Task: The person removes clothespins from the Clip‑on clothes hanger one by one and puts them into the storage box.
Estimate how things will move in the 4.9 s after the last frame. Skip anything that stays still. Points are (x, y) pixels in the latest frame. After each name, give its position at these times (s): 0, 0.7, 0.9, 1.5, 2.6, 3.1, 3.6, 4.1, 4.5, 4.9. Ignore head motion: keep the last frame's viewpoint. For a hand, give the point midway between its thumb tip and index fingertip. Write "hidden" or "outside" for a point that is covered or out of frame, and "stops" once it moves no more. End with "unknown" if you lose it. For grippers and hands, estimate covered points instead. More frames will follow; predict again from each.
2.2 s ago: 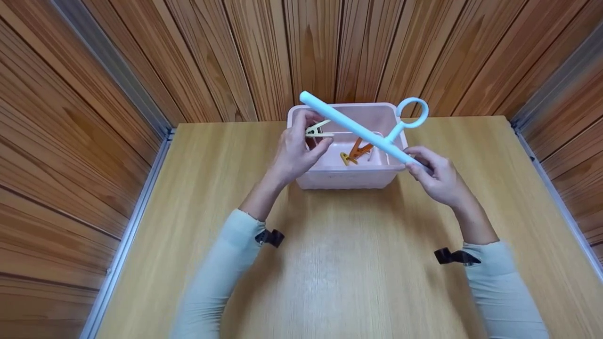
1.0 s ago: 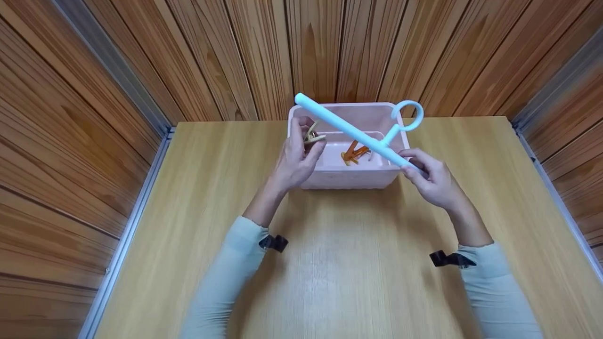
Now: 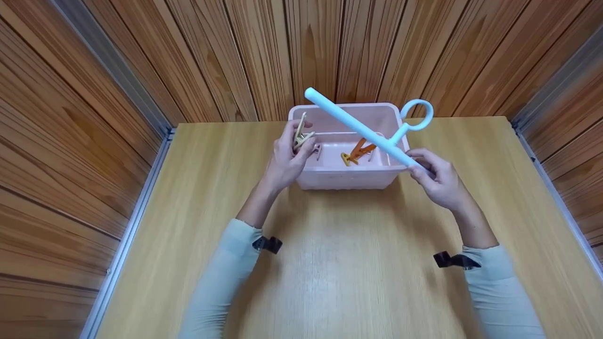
light blue clothes hanger: (381, 142) (384, 142) (384, 142) (383, 142) (386, 139) (377, 138) (366, 143) (362, 146) stops
cream clothespin: (301, 135) (311, 124) (312, 121) (319, 128) (341, 147) (341, 147) hidden hidden hidden hidden
orange clothespin: (361, 150) (362, 149) (363, 149) (363, 149) (363, 144) (355, 145) (346, 150) (342, 155) (339, 155) (335, 154)
left hand: (318, 133) (327, 124) (328, 121) (326, 123) (326, 136) (340, 148) (356, 151) stops
right hand: (412, 164) (414, 164) (414, 164) (414, 164) (415, 160) (407, 161) (399, 163) (394, 164) stops

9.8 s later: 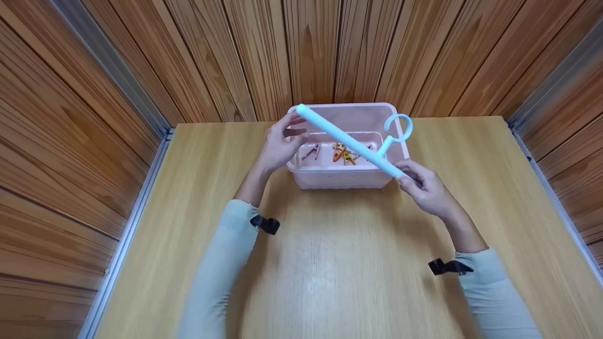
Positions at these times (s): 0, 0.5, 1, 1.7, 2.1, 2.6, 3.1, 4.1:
light blue clothes hanger: (369, 154) (363, 169) (361, 183) (351, 204) (346, 217) (342, 224) (339, 231) (340, 234)
left hand: (312, 124) (302, 123) (285, 118) (272, 132) (270, 145) (268, 158) (264, 163) (263, 167)
right hand: (399, 175) (394, 185) (393, 196) (384, 212) (379, 222) (374, 228) (371, 234) (375, 237)

